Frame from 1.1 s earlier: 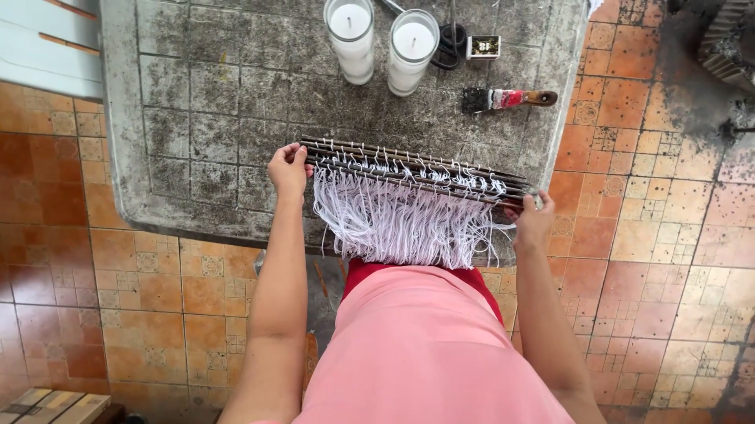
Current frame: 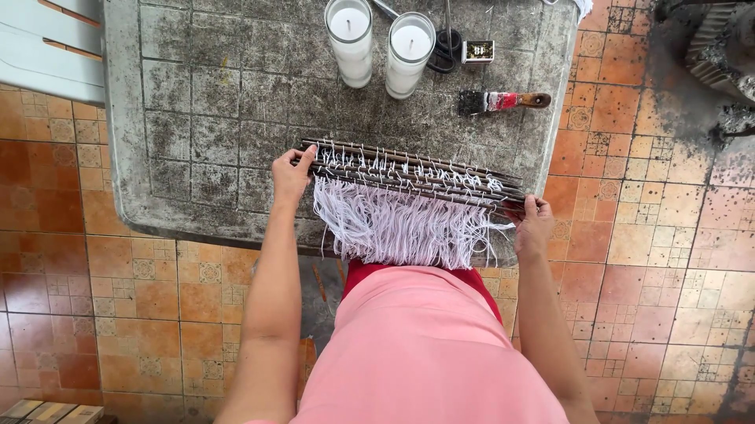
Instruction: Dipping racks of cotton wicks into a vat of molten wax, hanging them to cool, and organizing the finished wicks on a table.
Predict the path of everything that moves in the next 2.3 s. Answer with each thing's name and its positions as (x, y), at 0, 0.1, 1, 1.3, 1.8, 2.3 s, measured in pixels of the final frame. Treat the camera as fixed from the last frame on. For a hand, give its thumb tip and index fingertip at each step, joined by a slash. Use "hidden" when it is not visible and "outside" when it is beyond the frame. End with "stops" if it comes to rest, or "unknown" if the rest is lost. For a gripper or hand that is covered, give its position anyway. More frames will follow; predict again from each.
bunch of dark rods with white cotton wicks: (413, 192) (413, 193) (413, 198) (417, 215) (605, 281) outside
scraper with red and wooden handle: (503, 101) (503, 101) (503, 101) (520, 119) (728, 306) outside
left hand: (315, 148)/(313, 161) (316, 151)/(313, 169) (307, 160)/(295, 188) (305, 184)/(293, 212) (488, 236)/(466, 261) outside
right hand: (531, 196)/(530, 197) (535, 196)/(534, 197) (525, 125)/(533, 96) (536, 139)/(542, 123) (731, 306)/(714, 268) outside

